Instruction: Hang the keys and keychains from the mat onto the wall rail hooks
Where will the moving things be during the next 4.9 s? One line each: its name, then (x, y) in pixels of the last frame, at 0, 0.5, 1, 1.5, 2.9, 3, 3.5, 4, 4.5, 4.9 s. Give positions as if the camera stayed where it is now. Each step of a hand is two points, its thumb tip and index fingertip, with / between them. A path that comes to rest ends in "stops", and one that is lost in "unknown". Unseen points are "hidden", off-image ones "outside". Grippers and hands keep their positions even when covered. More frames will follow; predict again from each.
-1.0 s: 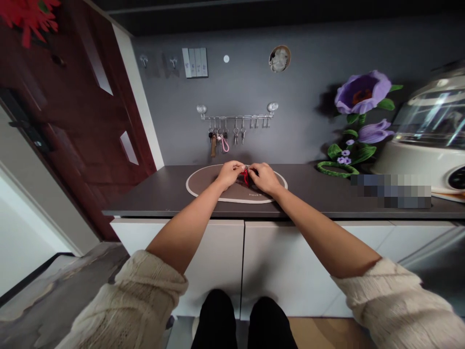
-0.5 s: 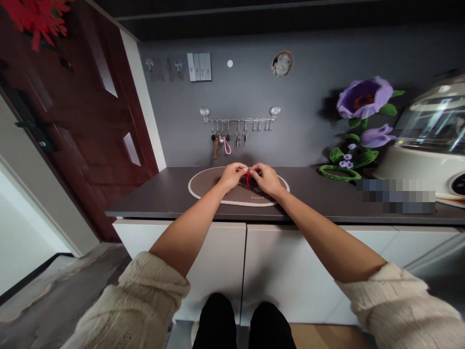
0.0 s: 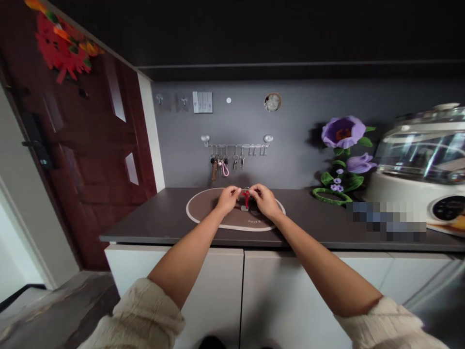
key with bright red strap: (246, 198) (251, 184) (251, 163) stops
left hand: (241, 189)/(242, 194) (238, 190)/(240, 195) (239, 190)/(240, 197) (239, 191)/(240, 197) (239, 191)/(239, 196) (239, 192)/(239, 196) (239, 196)/(240, 197) (246, 192)/(247, 193) (249, 200)/(249, 201) (245, 193)/(247, 194)
right hand: (251, 190)/(250, 193) (254, 174)/(255, 177) (254, 155)/(254, 155) (254, 154)/(252, 155) (251, 165)/(251, 163) (252, 166)/(252, 163) (257, 169)/(256, 166) (260, 185)/(258, 183) (261, 190)/(256, 187) (259, 190)/(255, 187)

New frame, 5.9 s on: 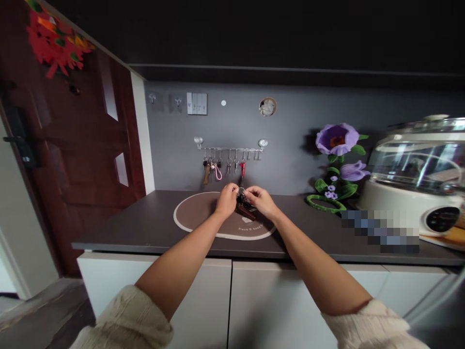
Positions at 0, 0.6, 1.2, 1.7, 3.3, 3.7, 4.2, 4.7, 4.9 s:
black keys with dark strap: (243, 202) (248, 198) (252, 170) hidden (248, 170) stops
left hand: (236, 189)/(239, 191) (237, 190)/(237, 193) (234, 193)/(235, 196) (233, 194)/(235, 196) stops
right hand: (244, 192)/(245, 195) (251, 187)/(252, 190) (257, 163)/(256, 163) unknown

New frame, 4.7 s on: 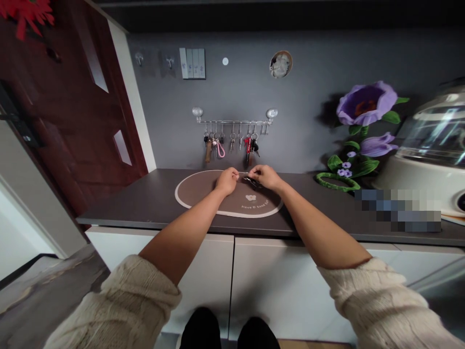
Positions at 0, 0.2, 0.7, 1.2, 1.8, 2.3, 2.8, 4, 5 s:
metal ring with dark keys: (248, 180) (247, 177) (250, 171) (259, 167) (268, 145) (265, 143) (264, 146) stops
right hand: (248, 176)/(250, 176) (248, 172)/(251, 174) (253, 163)/(256, 166) (262, 157)/(262, 160) (270, 137)/(269, 137) (267, 131)/(268, 131) (265, 137)/(266, 137) (256, 172)/(255, 170) (250, 174)/(250, 178)

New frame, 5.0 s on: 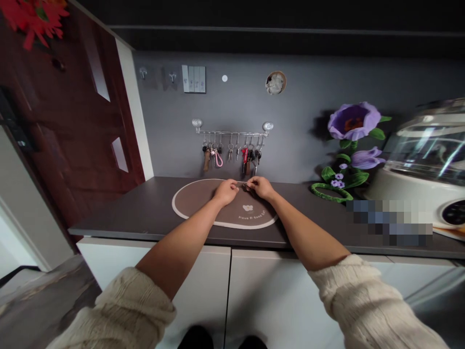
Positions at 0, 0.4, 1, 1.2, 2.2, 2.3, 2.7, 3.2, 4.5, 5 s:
key with pinkish red tag: (246, 187) (248, 185) (253, 177) (257, 175) (267, 148) (267, 149) stops
left hand: (237, 189)/(238, 184) (238, 188)/(239, 183) (239, 184)/(241, 182) (240, 184)/(242, 184) (245, 187)/(248, 190) (246, 187)/(248, 190) (245, 187)/(247, 189) (239, 184)/(242, 186) (219, 182)/(202, 161) (220, 153)/(203, 145)
right hand: (247, 184)/(247, 188) (248, 177)/(249, 179) (256, 169)/(255, 172) (261, 166)/(258, 171) (271, 140)/(268, 144) unknown

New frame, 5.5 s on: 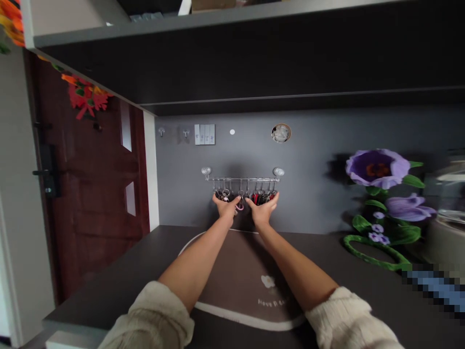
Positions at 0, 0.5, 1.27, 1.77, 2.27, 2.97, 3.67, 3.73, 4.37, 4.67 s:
key with bright red strap: (256, 199) (263, 196) (258, 226) (254, 250) (254, 250) (254, 250) (254, 250) (254, 250) hidden hidden
black keys with dark strap: (261, 199) (268, 196) (260, 250) (263, 259) stops
key with pinkish red tag: (272, 197) hidden hidden (267, 246) stops
keys with brown strap: (220, 197) (215, 191) (214, 251) (202, 254) (188, 259) (188, 259) (188, 259) (188, 259) hidden hidden
keys with pink loop: (238, 205) (232, 203) (223, 250) (207, 271) (212, 267) stops
small silver keys: (240, 198) (240, 198) (240, 198) (240, 198) (242, 193) (234, 219) hidden hidden hidden hidden
small silver keys: (247, 198) (247, 198) (247, 198) (247, 198) (246, 192) (241, 207) hidden hidden hidden hidden
left hand: (238, 196)/(218, 192) (229, 190)/(213, 187) (233, 233)/(225, 229) (231, 251)/(222, 236) (234, 247)/(227, 236) (221, 229)/(221, 236) (233, 214)/(225, 227) (225, 202)/(218, 223) (204, 215)/(203, 246) (215, 216)/(211, 233)
right hand: (250, 198)/(278, 193) (260, 195)/(284, 186) (252, 236)/(254, 225) (235, 207)/(251, 203) (245, 192)/(243, 194) (239, 207)/(242, 212) (244, 213)/(248, 228) (254, 200)/(259, 226) (273, 219)/(273, 252) (251, 212)/(250, 236)

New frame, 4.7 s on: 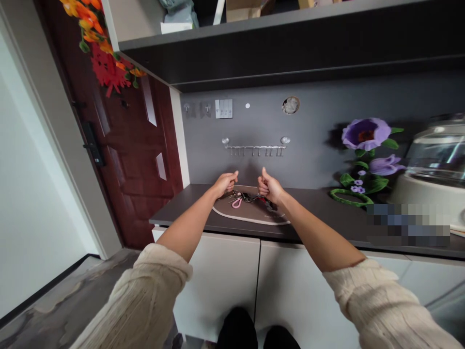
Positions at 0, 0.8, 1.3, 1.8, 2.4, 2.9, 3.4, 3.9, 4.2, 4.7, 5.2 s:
keys with brown strap: hidden hidden hidden (231, 190) (233, 187) (235, 187) (234, 186) (232, 186) (237, 184) (236, 178) (230, 165)
left hand: (238, 171)/(235, 182) (234, 191)/(235, 190) (230, 192)/(231, 195) (228, 185)/(229, 188) (230, 181)/(231, 184) (230, 182)/(233, 185) (230, 181)/(232, 185) (231, 180)/(233, 184) (233, 182)/(236, 183) (227, 178)/(229, 180) (224, 178)/(226, 181)
right hand: (264, 167)/(262, 183) (243, 183)/(241, 182) (244, 188)/(241, 186) (243, 188)/(240, 187) (237, 185)/(236, 181) (241, 185)/(237, 182) (240, 184)/(237, 182) (239, 180)/(237, 181) (242, 178)/(240, 179) (241, 165)/(239, 166) (236, 153)/(234, 154)

